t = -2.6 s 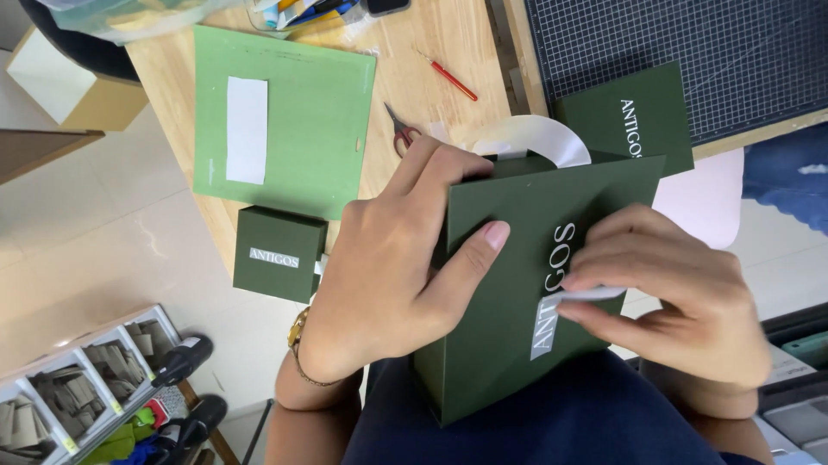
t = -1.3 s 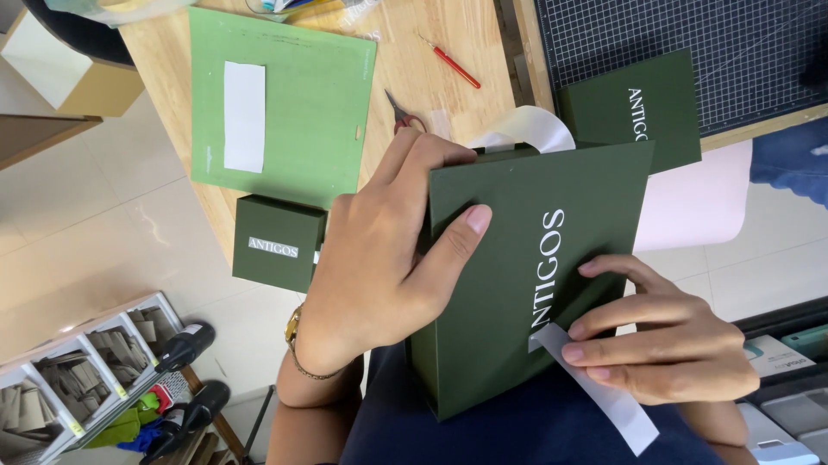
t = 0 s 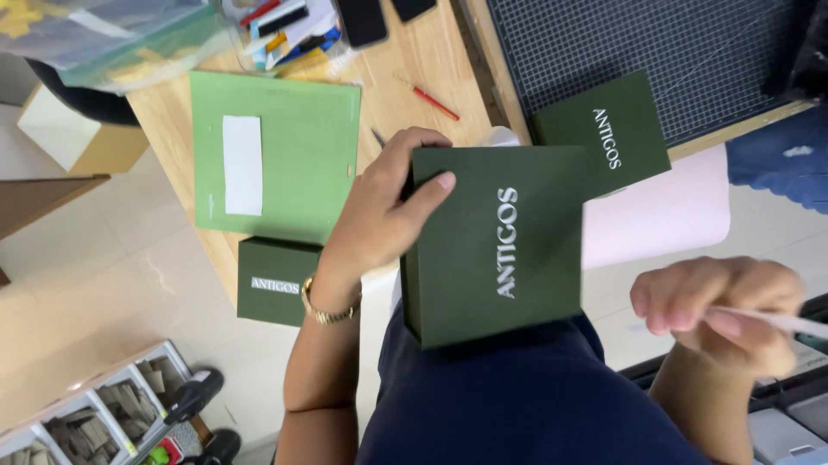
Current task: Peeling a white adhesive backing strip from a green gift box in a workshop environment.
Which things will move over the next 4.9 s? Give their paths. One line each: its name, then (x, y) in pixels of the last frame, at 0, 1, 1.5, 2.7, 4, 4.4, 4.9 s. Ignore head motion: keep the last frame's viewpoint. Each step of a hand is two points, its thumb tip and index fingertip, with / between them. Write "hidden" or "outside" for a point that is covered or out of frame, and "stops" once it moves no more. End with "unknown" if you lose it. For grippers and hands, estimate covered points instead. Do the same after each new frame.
dark green ANTIGOS gift box: (494, 243) (519, 275) (488, 145) outside (85, 1) (533, 212) (603, 232)
translucent white backing strip: (770, 320) (603, 259) (573, 197) (475, 168) (495, 227) (651, 284) (701, 280)
left hand: (444, 178)/(446, 149) (592, 234)/(637, 160) (376, 162)/(434, 128) outside (170, 136)/(186, 157) (503, 245)/(504, 214) (599, 239)/(576, 211)
right hand: (709, 317)/(723, 330) (577, 263)/(606, 259) (557, 175)/(555, 184) (445, 177)/(452, 180) (491, 211)/(477, 238) (651, 278)/(628, 257) (677, 268)/(683, 259)

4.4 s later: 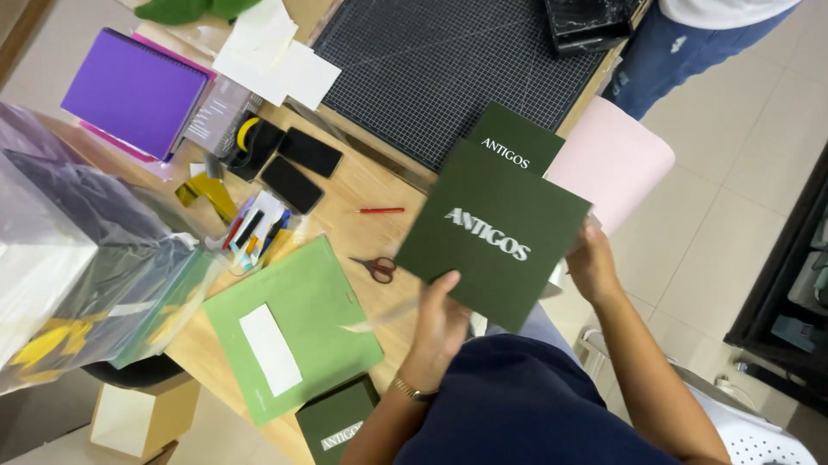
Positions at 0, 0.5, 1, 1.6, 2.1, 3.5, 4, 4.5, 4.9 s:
dark green ANTIGOS gift box: (492, 235) (569, 204) (509, 148) (506, 151) (505, 153) (513, 144) stops
dark green ANTIGOS gift box: (339, 424) (339, 424) (339, 424) (339, 424) (339, 424) (339, 424) (322, 447) outside (259, 401)
translucent white backing strip: (593, 222) (656, 186) (578, 120) hidden hidden (374, 252) (370, 288) (370, 288) hidden
translucent white backing strip: (342, 437) (342, 437) (342, 437) (342, 437) (342, 437) (342, 437) (342, 437) outside (296, 381)
left hand: (457, 268)/(445, 247) (543, 219)/(518, 212) (489, 149)/(457, 167) (499, 159)/(470, 128) (535, 180)/(523, 141) outside outside outside (281, 450)/(260, 459)
right hand: (584, 217)/(559, 215) (627, 199)/(628, 190) (556, 135)/(554, 137) (553, 148)/(561, 156) (553, 151)/(564, 159) (385, 254)/(386, 244) (383, 262)/(375, 241) (315, 358)/(292, 338) (254, 372)/(211, 332)

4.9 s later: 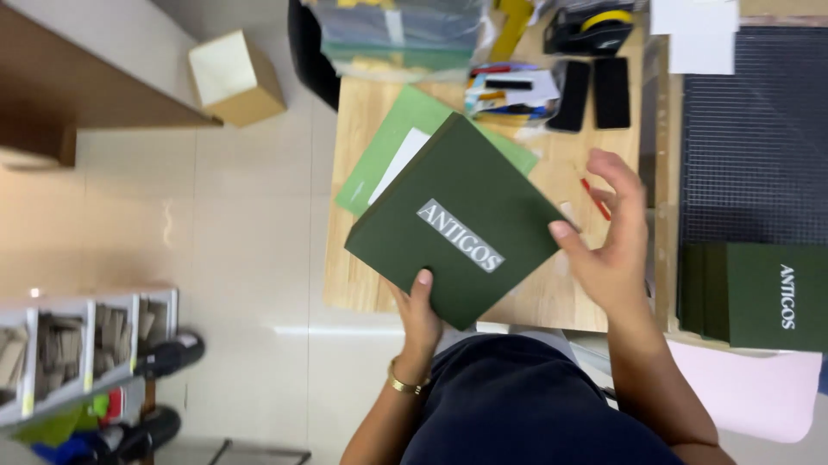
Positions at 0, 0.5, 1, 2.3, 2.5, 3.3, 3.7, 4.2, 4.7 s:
dark green ANTIGOS gift box: (458, 222) (607, 226) (604, 287) (532, 298) (531, 279) (532, 234) (510, 234) (512, 228) (514, 223)
translucent white backing strip: (461, 235) (596, 236) (607, 306) (567, 336) (563, 339) (594, 270) (569, 267) (573, 258) (572, 258)
left hand: (424, 267)/(383, 247) (417, 225)/(486, 202) (556, 329)/(545, 235) (529, 379)/(542, 345) (527, 375)/(541, 337) (565, 342)/(572, 286) (531, 310)/(533, 263) (536, 327)/(536, 277) (537, 339)/(534, 286)
right hand: (554, 222)/(596, 163) (712, 261)/(745, 203) (788, 313)/outside (711, 326)/(720, 333) (711, 328)/(730, 331) (632, 347)/(634, 339) (635, 346)/(635, 340) (637, 343)/(643, 344) (626, 348)/(641, 332)

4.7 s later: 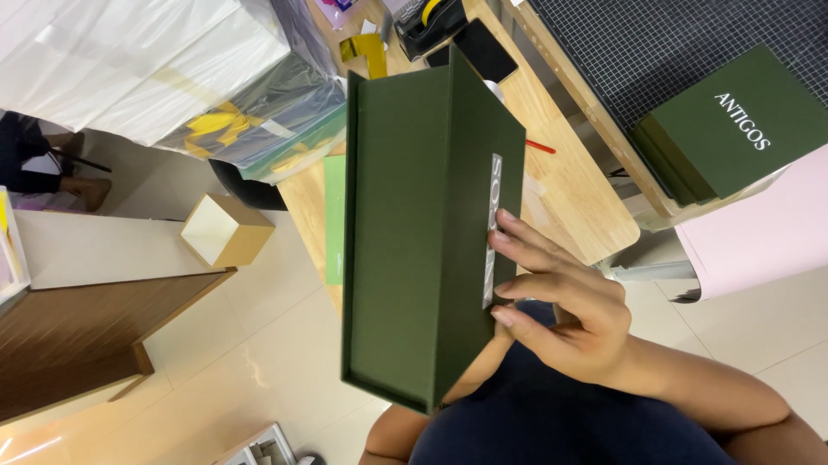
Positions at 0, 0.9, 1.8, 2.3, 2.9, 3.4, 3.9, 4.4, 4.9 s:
dark green ANTIGOS gift box: (430, 232) (516, 228) (510, 231) (516, 232) (519, 233) (521, 238) (523, 241) stops
translucent white backing strip: (493, 230) (526, 296) (523, 298) (524, 301) (524, 302) (533, 304) (538, 303) stops
left hand: (496, 320)/(465, 277) (515, 330)/(444, 241) (512, 332)/(439, 250) (514, 332)/(445, 250) (515, 330)/(447, 250) (517, 335)/(449, 249) (519, 339)/(451, 250) stops
right hand: (497, 309)/(500, 289) (528, 302)/(529, 292) (525, 304)/(522, 293) (524, 303)/(524, 293) (535, 300)/(524, 291) (543, 303)/(530, 294) (547, 301)/(538, 301) (548, 300)/(542, 303) (549, 306)/(548, 305)

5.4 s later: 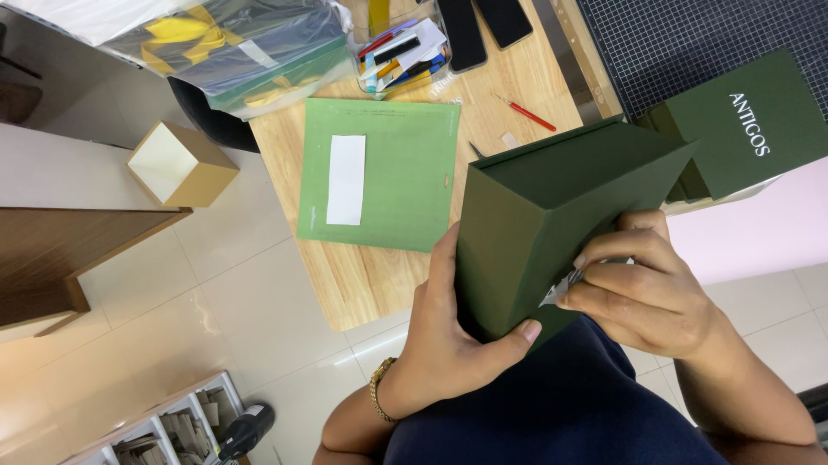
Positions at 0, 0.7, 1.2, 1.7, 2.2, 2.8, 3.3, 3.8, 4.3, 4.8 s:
dark green ANTIGOS gift box: (554, 222) (558, 227) (553, 228) (551, 233) (570, 254) (573, 258) (533, 219) stops
translucent white backing strip: (561, 287) (564, 292) (567, 300) (557, 302) (571, 286) (576, 285) (561, 257) (564, 265) (576, 269) (578, 268)
left hand: (534, 325)/(470, 217) (533, 330)/(476, 224) (526, 331)/(466, 218) (524, 324)/(465, 219) (510, 320)/(470, 220) (506, 318)/(473, 222) (505, 315)/(436, 216) (504, 321)/(435, 218) stops
right hand: (571, 288)/(567, 291) (579, 293)/(569, 297) (585, 305)/(578, 309) (559, 323)/(562, 310) (562, 305)/(555, 317) (559, 332)/(556, 343) (529, 276)/(576, 263) (561, 276)/(559, 278) (579, 278)/(580, 282) (586, 281)/(582, 286)

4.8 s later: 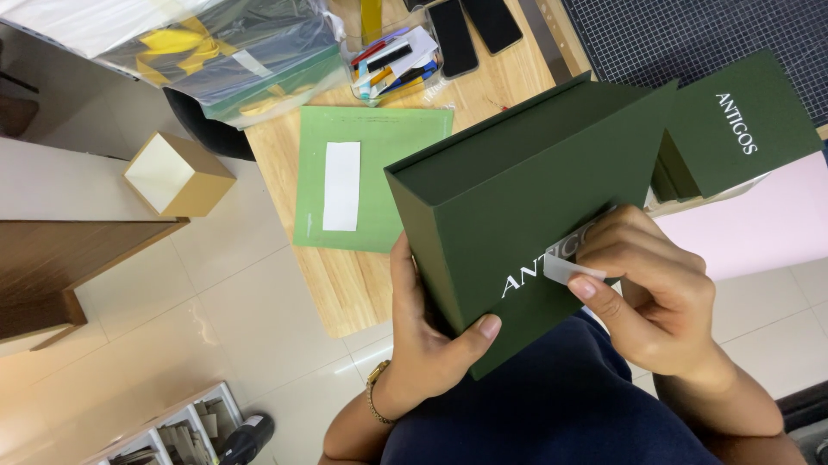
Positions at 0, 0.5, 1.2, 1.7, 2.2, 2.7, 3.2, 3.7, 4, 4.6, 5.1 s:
dark green ANTIGOS gift box: (527, 217) (532, 219) (533, 224) (539, 228) (544, 224) (545, 224) (530, 222) (513, 241) (527, 244) (523, 243) (511, 241)
translucent white backing strip: (568, 264) (572, 266) (603, 271) (664, 272) (678, 271) (705, 266) (724, 306) hidden hidden hidden hidden
left hand: (492, 316)/(431, 217) (493, 317)/(432, 218) (482, 309)/(431, 217) (472, 299)/(432, 211) (473, 304)/(427, 212) (476, 303)/(434, 211) (456, 298)/(422, 215) (437, 353)/(403, 286) (447, 360)/(415, 292) (442, 355)/(407, 287) (449, 334)/(400, 251)
right hand: (575, 276)/(572, 281) (580, 279)/(577, 285) (625, 287)/(621, 292) (727, 295)/(709, 309) (758, 294)/(732, 307) (801, 287)/(761, 303) outside/(799, 320) (656, 291)/(762, 158) (611, 283)/(665, 159) (603, 279)/(655, 159) (590, 263)/(638, 147)

